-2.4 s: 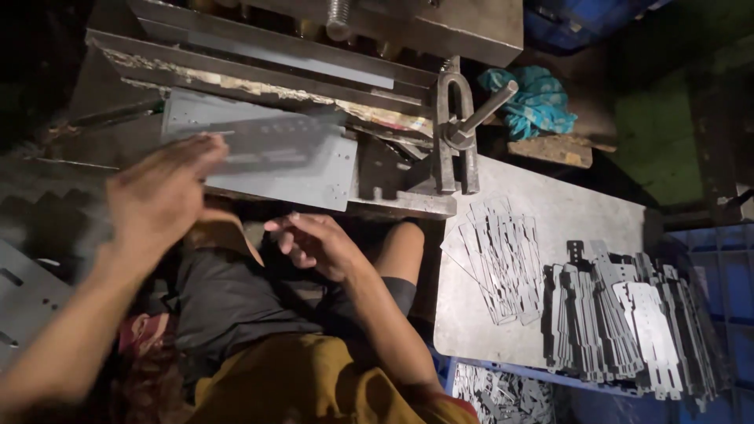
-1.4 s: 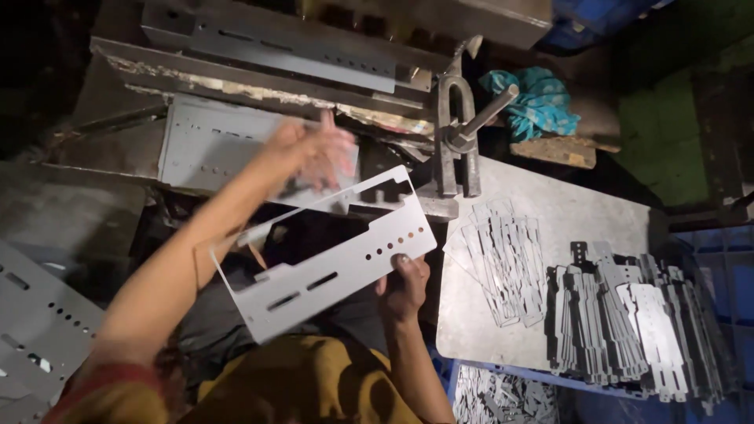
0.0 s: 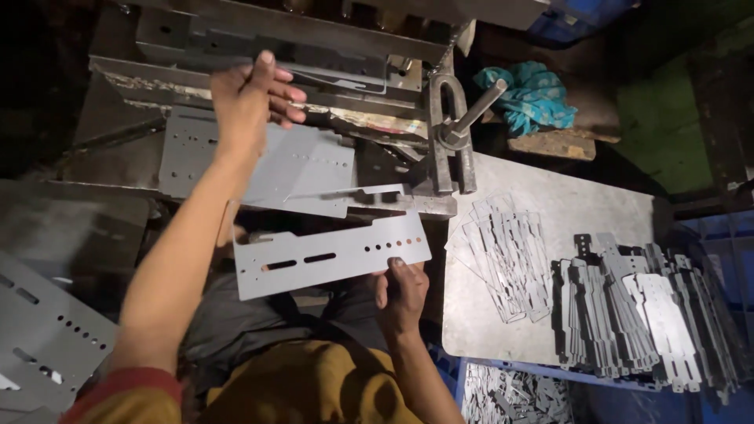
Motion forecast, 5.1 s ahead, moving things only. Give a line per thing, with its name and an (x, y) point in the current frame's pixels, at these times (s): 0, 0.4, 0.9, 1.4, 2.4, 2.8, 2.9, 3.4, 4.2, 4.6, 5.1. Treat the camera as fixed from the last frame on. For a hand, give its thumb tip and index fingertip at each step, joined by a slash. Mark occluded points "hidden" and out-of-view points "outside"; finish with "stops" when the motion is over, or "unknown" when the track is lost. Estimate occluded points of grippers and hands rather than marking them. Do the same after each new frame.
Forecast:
grey slotted metal sheet: (289, 61) (289, 61) (289, 61) (282, 83) hidden hidden hidden hidden hidden hidden hidden
grey slotted metal sheet: (328, 239) (325, 253) (314, 227) (207, 123) (297, 73) (310, 151) (358, 204) (495, 238) hidden hidden hidden
grey slotted metal sheet: hidden hidden hidden hidden (118, 109) (223, 88) (255, 83) (291, 55) (284, 64) (284, 64) (319, 239)
grey slotted metal sheet: hidden hidden hidden hidden hidden hidden hidden (247, 173) (117, 128) (109, 179) (269, 66)
left hand: (263, 57)/(284, 79) (316, 126)/(333, 147) (275, 227)/(300, 195) (188, 144)/(192, 112) (138, 184)/(134, 172) (215, 142)/(219, 125) (247, 125)/(250, 116) (278, 66)/(292, 88) (172, 189)/(172, 182) (116, 224)/(124, 229) (262, 84)/(274, 99)
right hand: (399, 263)/(383, 271) (401, 260)/(384, 263) (396, 187)/(379, 196) (380, 128)/(365, 140) (364, 169)/(356, 158) (372, 183)/(358, 185) (426, 244)/(404, 249) (531, 306)/(508, 299) (405, 252)/(395, 248) (319, 114)/(310, 106) (384, 251)/(374, 256)

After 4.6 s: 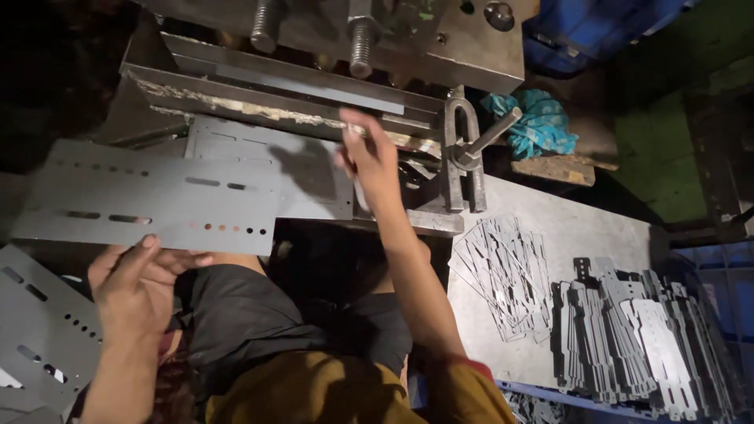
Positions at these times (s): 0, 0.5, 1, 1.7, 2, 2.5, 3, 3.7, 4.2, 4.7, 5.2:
grey slotted metal sheet: (309, 86) (346, 258) (381, 267) (272, 104) (316, 84) (316, 84) (359, 202) hidden hidden hidden hidden
grey slotted metal sheet: (153, 198) (307, 92) (325, 87) (336, 203) (351, 270) (316, 245) (291, 92) (323, 91) (323, 91) (357, 193) (520, 270)
grey slotted metal sheet: hidden hidden hidden hidden hidden hidden (268, 183) (260, 202) (187, 206) (202, 138) (306, 76)
left hand: (153, 239)/(161, 244) (298, 108)/(307, 121) (348, 224)/(375, 226) (245, 136)/(255, 111) (321, 99)/(334, 122) (274, 238)/(297, 212) (231, 111)/(253, 103) (265, 232)/(293, 193) (180, 236)/(185, 227) (201, 171)/(206, 181) (296, 84)/(309, 101)
right hand: (349, 136)/(340, 128) (408, 271)/(398, 275) (426, 235)/(413, 230) (409, 211)/(398, 225) (429, 280)/(413, 281) (369, 173)/(361, 171) (423, 242)/(422, 238) (459, 298)/(450, 293) (371, 131)/(358, 127) (426, 234)/(417, 247) (553, 341)/(536, 339)

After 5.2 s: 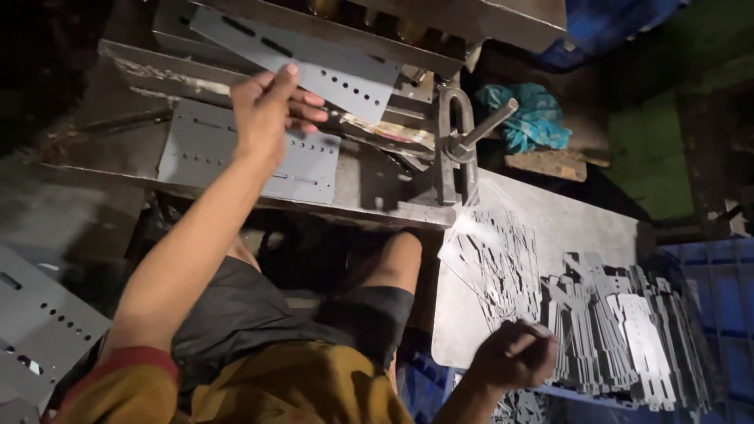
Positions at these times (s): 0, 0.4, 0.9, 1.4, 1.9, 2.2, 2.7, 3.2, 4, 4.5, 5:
grey slotted metal sheet: (507, 265) (555, 255) hidden hidden hidden hidden hidden hidden hidden hidden hidden
grey slotted metal sheet: (297, 61) (286, 72) (311, 71) (311, 71) (313, 154) (335, 248) (360, 261) (185, 162) (305, 66) (300, 83) (480, 273)
grey slotted metal sheet: (247, 153) (247, 153) (247, 163) (191, 145) (201, 86) (297, 60) (304, 66) (292, 76) (346, 258) (197, 143) (302, 58)
left hand: (287, 69)/(300, 88) (291, 74)/(307, 101) (250, 215)/(274, 174) (203, 178)/(225, 153) (204, 126)/(206, 136) (292, 67)/(306, 92) (326, 240)/(355, 226) (167, 189)/(173, 152) (329, 226)/(360, 221) (178, 164)/(184, 127) (299, 109)/(299, 106)
right hand: (539, 334)/(523, 333) (579, 349)/(568, 341) (458, 300)/(447, 293) (353, 199)/(345, 198) (380, 186)/(369, 206) (402, 270)/(388, 272) (406, 211)/(390, 217) (356, 111)/(338, 116) (414, 234)/(397, 231) (370, 121)/(359, 120) (515, 322)/(507, 316)

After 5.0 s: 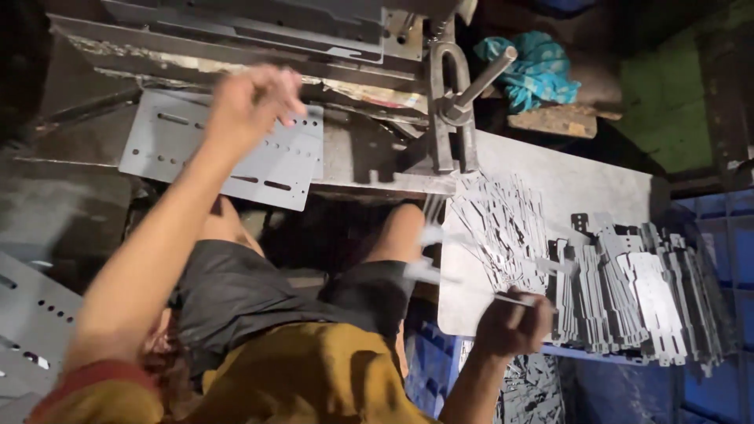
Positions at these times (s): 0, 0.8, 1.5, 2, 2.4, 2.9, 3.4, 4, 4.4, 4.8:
grey slotted metal sheet: (219, 151) (162, 129) (276, 21) (271, 44) (318, 209) (341, 264) (163, 142) (272, 40) (272, 40) (260, 140)
grey slotted metal sheet: hidden hidden (223, 139) (164, 161) (254, 36) (278, 50) (275, 78) (325, 262) (268, 203) (210, 23)
left hand: (283, 92)/(284, 88) (152, 163)/(153, 152) (259, 192)/(264, 133) (149, 191)/(159, 181) (231, 49)/(248, 68) (308, 230)/(337, 215) (154, 164)/(154, 129) (315, 162)/(337, 157) (233, 222)/(261, 193) (152, 66)/(179, 52)
right hand: (528, 300)/(519, 294) (360, 63)/(342, 64) (489, 274)/(477, 277) (334, 77)/(321, 78) (394, 228)/(381, 233) (390, 205)/(380, 198) (357, 111)/(347, 120) (405, 256)/(390, 259) (334, 115)/(323, 111) (374, 174)/(376, 170)

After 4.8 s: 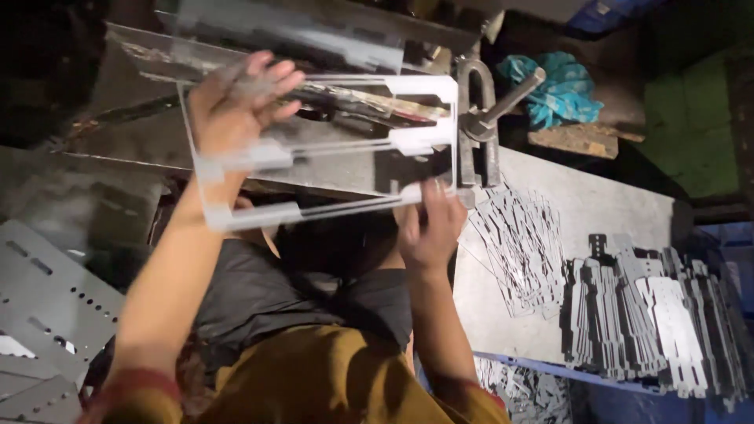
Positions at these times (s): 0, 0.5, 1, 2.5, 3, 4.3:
grey slotted metal sheet: (289, 41) (351, 48) (351, 48) hidden hidden hidden
bunch of thin metal scrap frames: (516, 250) (516, 250) (516, 250) (482, 267) (481, 269) outside
left hand: (234, 76)/(257, 65) (339, 160)/(349, 168) (311, 254)/(319, 253) (453, 273)/(453, 274) (464, 282)/(462, 274) (406, 323)/(406, 321)
right hand: (423, 192)/(425, 188) (543, 334)/(517, 322) (391, 96)/(381, 88) (513, 247)/(539, 248) (502, 271)/(507, 285) outside

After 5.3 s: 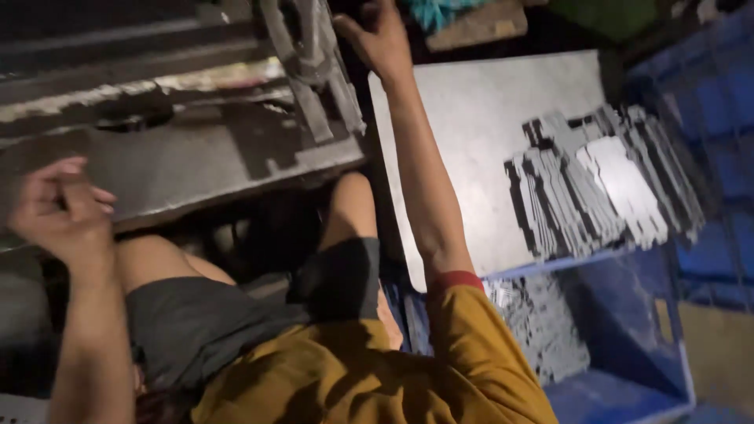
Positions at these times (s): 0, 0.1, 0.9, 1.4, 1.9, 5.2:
long metal tray with bent end: hidden hidden outside outside outside (344, 2)
left hand: (65, 172)/(75, 171) (63, 169)/(74, 170) (84, 171)/(91, 171) (85, 178)/(93, 175) (76, 181)/(83, 179) (46, 208)/(34, 197)
right hand: (347, 17)/outside (310, 2)/outside outside (356, 35)/outside (339, 31)/outside outside

